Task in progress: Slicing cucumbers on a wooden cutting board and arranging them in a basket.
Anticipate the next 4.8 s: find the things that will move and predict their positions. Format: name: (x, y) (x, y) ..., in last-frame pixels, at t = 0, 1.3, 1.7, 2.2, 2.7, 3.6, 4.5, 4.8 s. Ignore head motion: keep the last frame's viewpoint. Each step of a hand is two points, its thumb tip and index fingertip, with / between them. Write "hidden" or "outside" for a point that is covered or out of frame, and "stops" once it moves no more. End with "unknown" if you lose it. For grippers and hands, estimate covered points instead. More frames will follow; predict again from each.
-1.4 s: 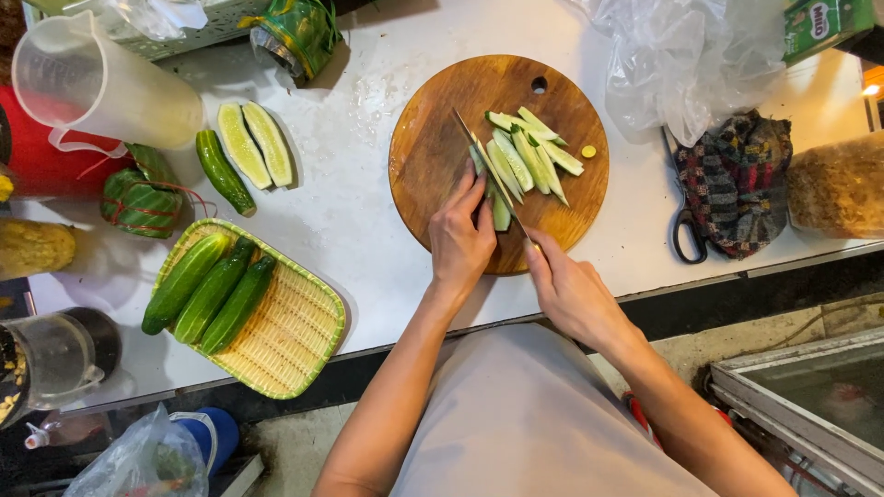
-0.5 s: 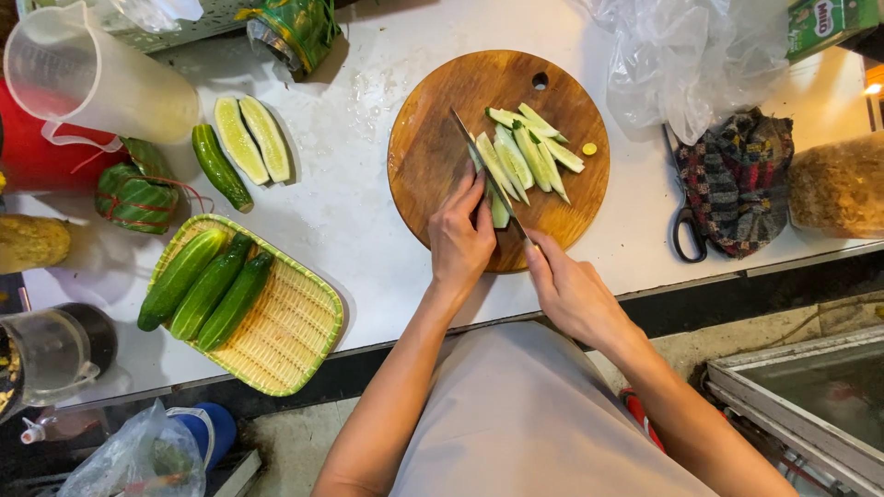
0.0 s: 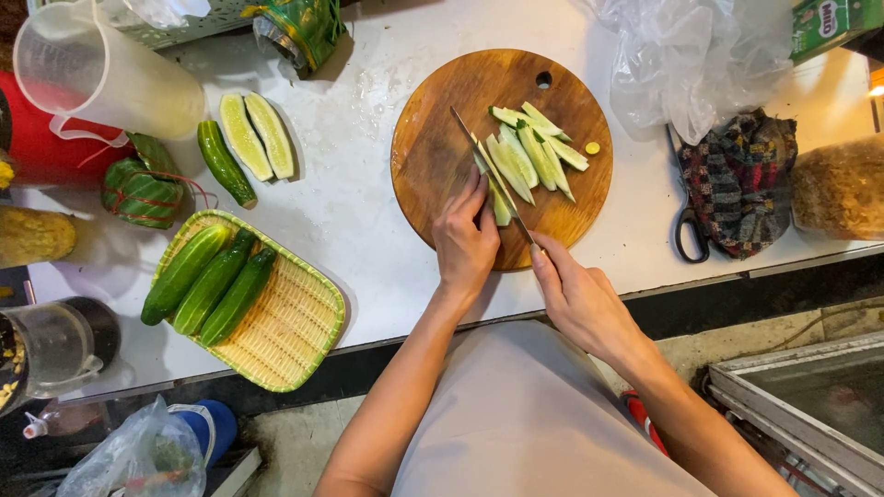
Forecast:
kitchen knife with wooden handle: (503, 193) (518, 216) (502, 193) (507, 195) (501, 200) (515, 215) (524, 222) (546, 178)
cucumber wedge: (496, 197) (499, 194) (494, 186) (486, 180) (482, 178) (481, 178) hidden hidden
halved cucumber piece: (271, 135) (271, 135) (271, 135) (271, 135) (271, 135) (271, 135) (271, 123) (314, 114)
left hand: (486, 202)/(484, 172) (490, 201)/(488, 172) (492, 208)/(488, 182) (487, 207)/(482, 183) (487, 202)/(480, 182) (486, 203)/(481, 182) (302, 136)/(273, 140) (357, 133)/(335, 133)
right hand: (537, 257)/(534, 238) (547, 274)/(545, 254) (534, 248)/(532, 231) (541, 257)/(539, 239) (536, 262)/(536, 244) (545, 272)/(543, 250) (559, 268)/(554, 249) (568, 216)/(565, 211)

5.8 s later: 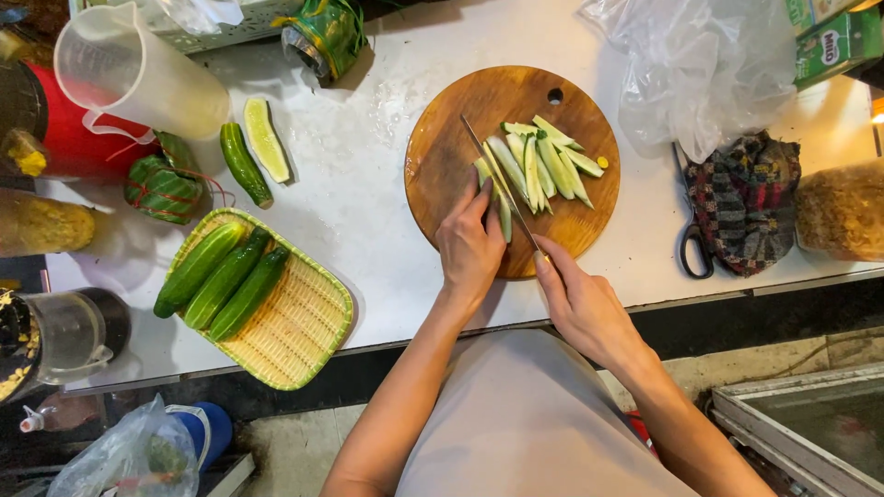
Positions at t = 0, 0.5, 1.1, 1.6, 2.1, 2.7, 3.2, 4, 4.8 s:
kitchen knife with wooden handle: (514, 203) (522, 226) (511, 206) (510, 204) (513, 215) (511, 204) (516, 220) (505, 204) (508, 202)
right hand: (540, 265)/(539, 240) (548, 284)/(548, 262) (539, 265)/(539, 246) (540, 260)/(540, 242) (544, 276)/(543, 258) (541, 264)/(540, 245) (545, 283)/(546, 263) (537, 265)/(536, 246) (540, 263)/(540, 240)

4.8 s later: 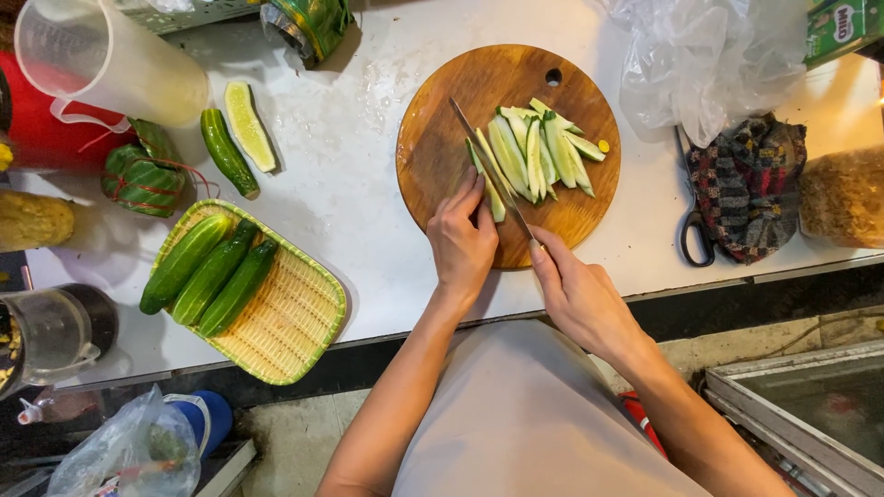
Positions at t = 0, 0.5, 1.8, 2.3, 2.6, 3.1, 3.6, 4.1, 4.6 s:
kitchen knife with wooden handle: (503, 191) (509, 212) (495, 194) (492, 194) (501, 212) (500, 194) (499, 198) (494, 197) (502, 212)
halved cucumber piece: (490, 191) (492, 195) (486, 191) (480, 183) (479, 182) (477, 175) stops
right hand: (537, 253)/(536, 230) (538, 269)/(537, 248) (523, 250)/(522, 228) (523, 257)/(523, 231) (530, 270)/(532, 245) (529, 255)/(531, 233) (530, 259)/(530, 235) (525, 257)/(526, 233) (536, 279)/(538, 254)

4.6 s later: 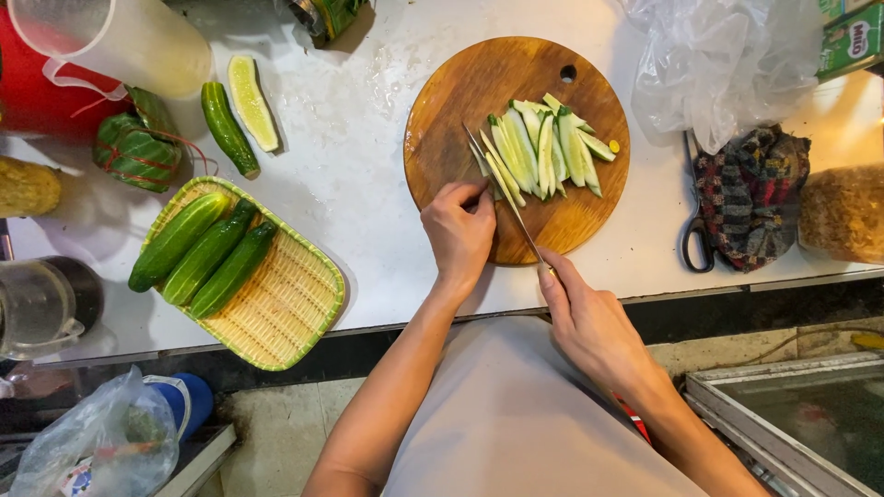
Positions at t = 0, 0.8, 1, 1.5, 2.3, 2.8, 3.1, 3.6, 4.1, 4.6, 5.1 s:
kitchen knife with wooden handle: (512, 208) (512, 205) (512, 204) (515, 212) (533, 197) (530, 193) (584, 176) (716, 183) (644, 164) (590, 178) (586, 183)
bunch of cucumber strips: (546, 148) (546, 148) (546, 148) (546, 148) (546, 148) (551, 145) (553, 147) (553, 147) (570, 138) (538, 147) (540, 159)
left hand: (482, 192)/(481, 182) (483, 191)/(481, 181) (482, 191)/(481, 181) (484, 193)/(482, 184) (494, 178)/(487, 162) (527, 166)/(503, 139) (529, 131)/(507, 100) (643, 153)/(635, 147) (554, 108)/(522, 66) (572, 143)/(501, 93) (548, 125)/(501, 69)
right hand: (544, 278)/(546, 253) (542, 273)/(543, 250) (542, 271)/(542, 247) (541, 273)/(542, 249) (555, 259)/(559, 224) (549, 261)/(556, 220) (596, 255)/(601, 219) (707, 240)/(719, 209) (661, 232)/(663, 199) (623, 237)/(600, 219) (618, 231)/(598, 207)

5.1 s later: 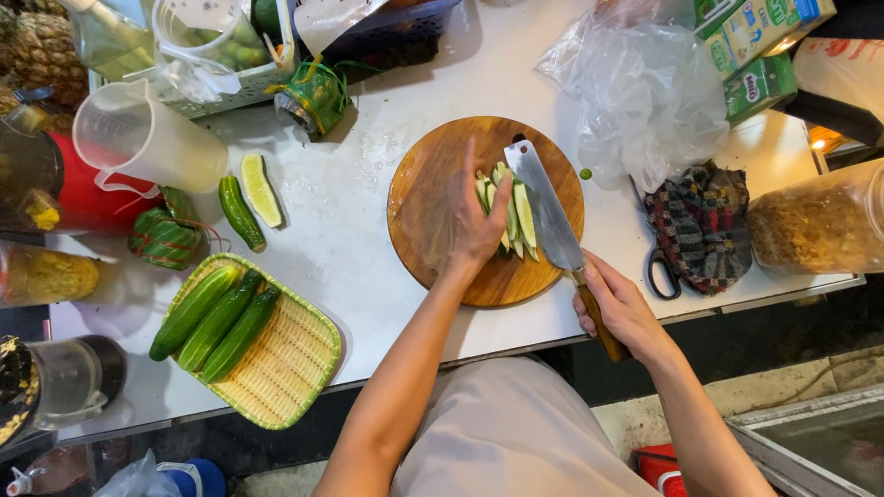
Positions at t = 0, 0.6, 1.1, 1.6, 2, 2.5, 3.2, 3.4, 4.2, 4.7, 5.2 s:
kitchen knife with wooden handle: (554, 228) (520, 249) (336, 346) (273, 343) (298, 313) (357, 246) (499, 195) (516, 199) (540, 187) (498, 216) (492, 227)
halved cucumber piece: (260, 191) (260, 191) (260, 191) (260, 191) (260, 191) (260, 191) (272, 162) (332, 163) (482, 209) (475, 218) (478, 223)
bunch of cucumber strips: (510, 211) (488, 182) (252, 311) (222, 351) (241, 356) stops
left hand: (510, 183)/(469, 142) (512, 202)/(486, 165) (298, 307)/(238, 300) (254, 347)/(197, 346) (231, 356)/(173, 357) (202, 277)/(142, 275) (286, 180)/(260, 172) (342, 186)/(322, 166) (483, 217)/(471, 192) (474, 231)/(470, 202) (475, 238)/(473, 204)
right hand: (587, 267)/(569, 248) (537, 274)/(515, 266) (361, 357)/(343, 344) (326, 370)/(316, 345) (348, 339)/(340, 317) (401, 280)/(386, 263) (527, 239)/(518, 219) (541, 242)/(533, 223) (539, 255)/(556, 215) (516, 282)/(522, 242) (514, 282)/(518, 262)

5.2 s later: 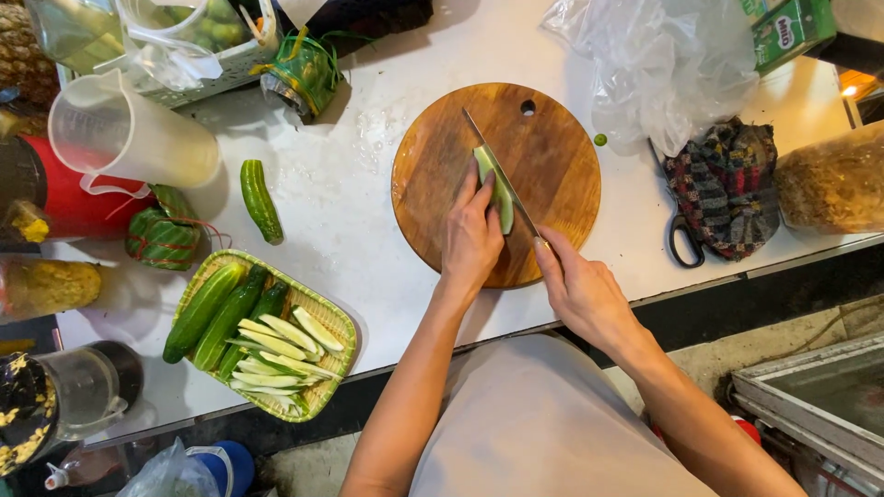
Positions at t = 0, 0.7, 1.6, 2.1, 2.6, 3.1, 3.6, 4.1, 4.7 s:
kitchen knife with wooden handle: (512, 195) (512, 198) (508, 198) (510, 199) (511, 200) (520, 211) (508, 205) (504, 196) (507, 207)
right hand: (540, 252)/(542, 230) (538, 256)/(541, 236) (536, 256)/(537, 234) (538, 255)/(540, 231) (535, 250)/(536, 229) (548, 267)/(549, 248) (536, 262)/(539, 239) (530, 249)/(531, 224) (535, 265)/(537, 243)

